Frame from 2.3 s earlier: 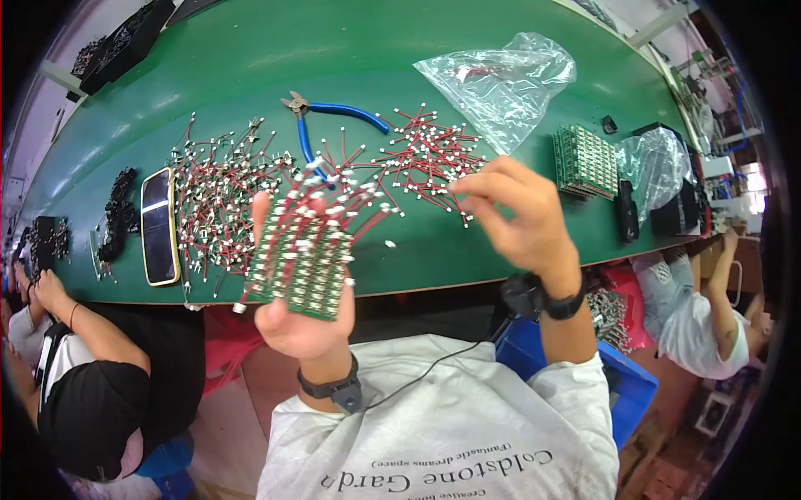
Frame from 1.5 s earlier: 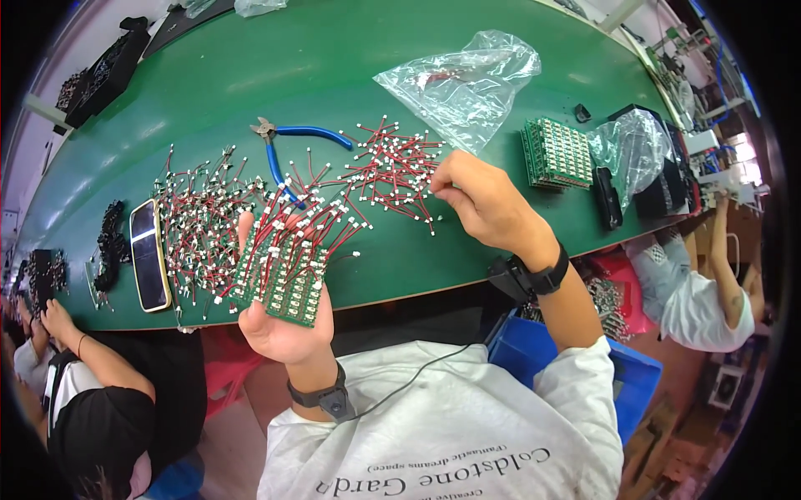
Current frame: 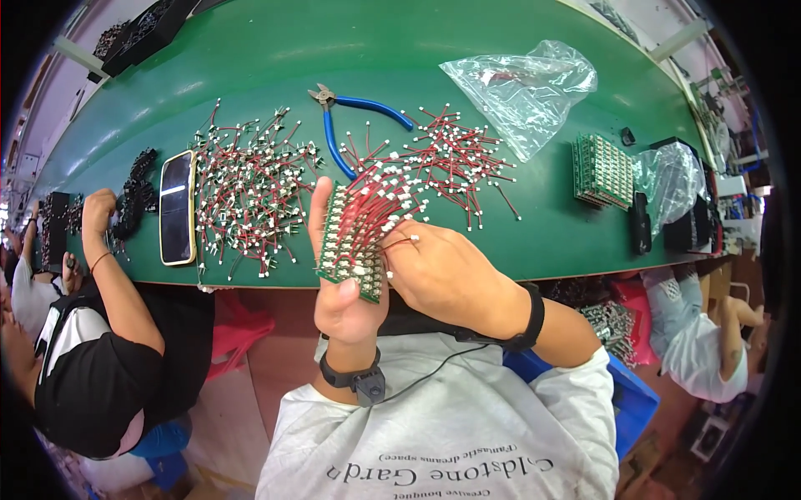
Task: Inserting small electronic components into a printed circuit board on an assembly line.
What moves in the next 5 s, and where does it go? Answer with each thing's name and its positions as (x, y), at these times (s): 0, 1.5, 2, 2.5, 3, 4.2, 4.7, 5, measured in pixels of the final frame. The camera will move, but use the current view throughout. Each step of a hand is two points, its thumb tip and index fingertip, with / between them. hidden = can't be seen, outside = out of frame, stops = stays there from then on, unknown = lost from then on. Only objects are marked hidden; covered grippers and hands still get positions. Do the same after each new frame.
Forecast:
green circuit board panel with red wires: (352, 247) (333, 237) (340, 246) (353, 247) (324, 242) (333, 250) (334, 253) (338, 255)
red wire with white connectors: hidden (376, 279) (373, 245) hidden hidden hidden hidden hidden
red wire with white connectors: hidden hidden hidden hidden (503, 181) (381, 253) stops
left hand: (350, 284)/(322, 180) (304, 260)/(301, 179) (336, 284)/(303, 187) (356, 286)/(320, 185) (307, 280)/(291, 187) (317, 288)/(302, 190) (325, 291)/(301, 192) (333, 296)/(304, 194)
right hand: (394, 263)/(387, 250) (382, 287)/(383, 276) (378, 260)/(371, 246) (390, 257)/(396, 255) (504, 190)/(507, 178) (380, 269)/(380, 255) (385, 271)/(380, 257) (388, 274)/(383, 263)

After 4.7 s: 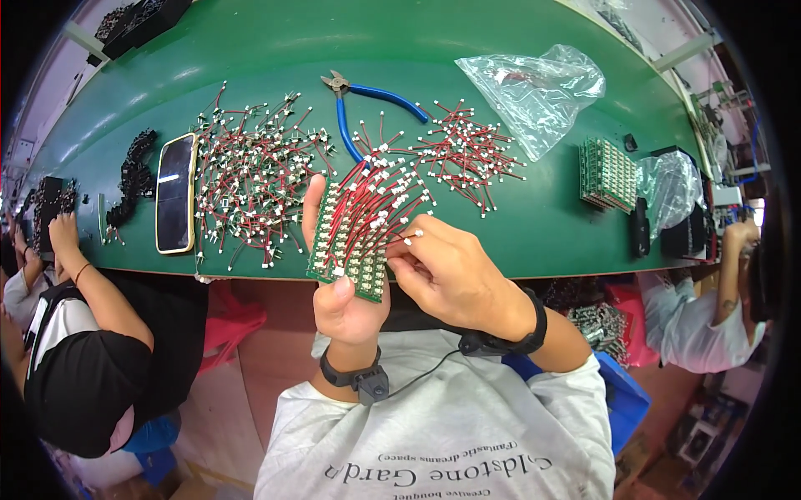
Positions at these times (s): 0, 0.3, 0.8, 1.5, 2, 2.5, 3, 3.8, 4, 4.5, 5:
green circuit board panel with red wires: (349, 244) (354, 245) (355, 251) (332, 237) (322, 184) (327, 186) (340, 197) (301, 223) (301, 222) (301, 221) (329, 215)
red wire with white connectors: hidden hidden hidden (454, 183) (366, 225) (354, 218) (366, 231) hidden hidden hidden hidden
red wire with white connectors: hidden hidden hidden hidden hidden hidden hidden hidden (418, 136) (400, 124) (362, 243)
left hand: (342, 283)/(314, 179) (351, 288)/(317, 181) (353, 299)/(322, 185) (310, 273)/(300, 177) (303, 222)/(282, 146) (322, 222)/(288, 145) (329, 239)/(298, 155) (228, 273)/(253, 174) unknown
right hand: (398, 264)/(394, 250) (400, 268)/(397, 256) (402, 267)/(396, 254) (469, 184)/(466, 176) (384, 230)/(378, 215) (367, 222)/(367, 209) (388, 242)/(381, 226) (429, 142)/(427, 132) (426, 134)/(428, 127) (419, 129)/(395, 113) (375, 249)/(370, 237)

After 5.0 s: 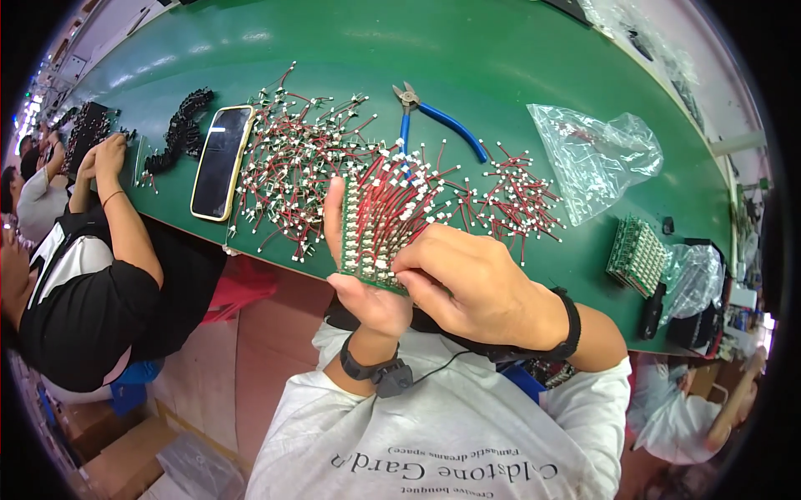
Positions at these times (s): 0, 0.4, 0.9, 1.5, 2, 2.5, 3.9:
green circuit board panel with red wires: (373, 237) (383, 235) (388, 237) (317, 245) (354, 246) (371, 249) (346, 243)
red wire with white connectors: (397, 272) (417, 254) (422, 263) (358, 271) (391, 271) (417, 273) hidden
red wire with white connectors: hidden hidden hidden (407, 271) (396, 262) (412, 251) hidden
left hand: (313, 279)/(329, 180) (346, 284)/(349, 177) (351, 286)/(356, 177) (245, 290)/(271, 191) (277, 266)/(323, 180) (300, 274)/(341, 185) (273, 265)/(315, 179)
right hand: (407, 280)/(407, 270) (417, 283)/(414, 271) (416, 280)/(418, 271) (419, 275)/(423, 266) (414, 280)/(395, 272) (413, 272)/(407, 249) (484, 191)/(492, 182)

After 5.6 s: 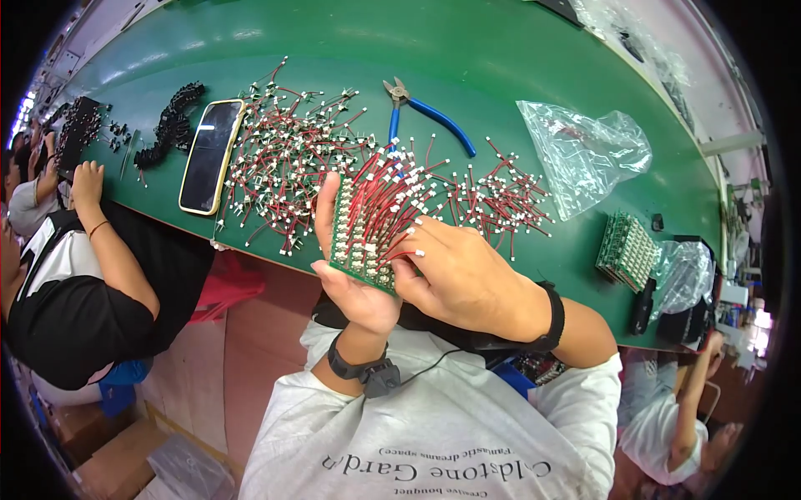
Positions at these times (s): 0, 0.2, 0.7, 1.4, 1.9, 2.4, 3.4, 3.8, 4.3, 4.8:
green circuit board panel with red wires: (364, 239) (375, 241) (368, 236) (336, 237) (353, 238) (369, 239) (337, 233) (337, 234) (337, 234) (349, 240)
red wire with white connectors: hidden hidden hidden (479, 156) (386, 255) (394, 251) hidden hidden hidden hidden
red wire with white connectors: hidden hidden hidden hidden hidden hidden hidden (489, 131) (411, 250) (381, 278)
left hand: (296, 266)/(324, 175) (319, 267)/(343, 174) (292, 266)/(329, 173) (268, 249)/(307, 172) (285, 255)/(317, 176) (317, 265)/(336, 175) (271, 257)/(297, 177) (270, 249)/(303, 175) (271, 249)/(299, 176) (282, 267)/(304, 180)
right hand: (403, 270)/(397, 255) (407, 272)/(408, 259) (419, 253)/(418, 237) (478, 163)/(483, 149) (401, 279)/(389, 269) (407, 277)/(403, 271) (480, 134)/(485, 128) (485, 126)/(490, 118) (423, 247)/(419, 232) (391, 281)/(385, 271)

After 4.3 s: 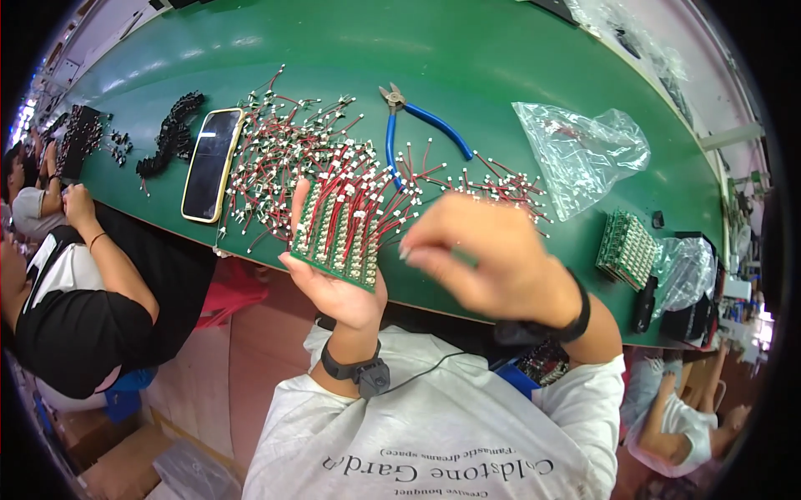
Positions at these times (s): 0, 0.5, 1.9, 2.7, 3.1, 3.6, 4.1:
green circuit board panel with red wires: (337, 239) (348, 245) (357, 241) (340, 238) (336, 239) (343, 238) (354, 244)
red wire with white connectors: (408, 254) (380, 282) hidden hidden hidden hidden hidden
red wire with white connectors: hidden hidden (488, 160) (488, 160) (487, 156) (390, 279) (389, 254)
left hand: (271, 255)/(298, 183) (283, 272)/(302, 187) (295, 267)/(323, 182) (273, 246)/(314, 178) (271, 246)/(311, 179) (276, 245)/(320, 177) (286, 248)/(327, 178)
right hand: (420, 250)/(416, 236) (390, 285)/(384, 275) (393, 289)/(397, 279) (493, 150)/(495, 143) (495, 140)/(493, 133) (410, 281)/(394, 275) (405, 269)/(402, 257)

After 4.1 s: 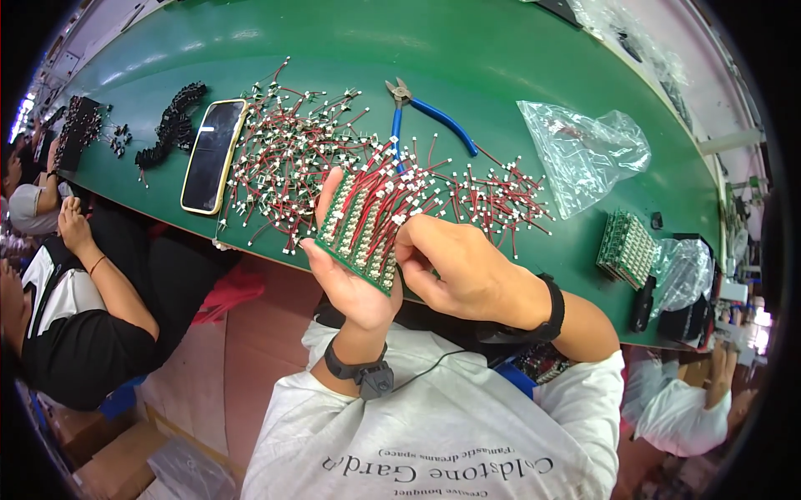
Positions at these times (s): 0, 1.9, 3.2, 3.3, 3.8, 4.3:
green circuit board panel with red wires: (359, 236) (340, 228) (367, 239) (368, 238) (335, 234) (335, 230)
left hand: (291, 239)/(333, 170) (271, 232)/(313, 167) (298, 263)/(329, 173) (295, 259)/(329, 172) (273, 259)/(304, 176) (266, 245)/(300, 176)
right hand: (410, 263)/(408, 250) (437, 232)/(423, 223) (410, 275)/(410, 261) (412, 273)/(410, 258) (476, 176)/(478, 165) (488, 146)/(480, 135)

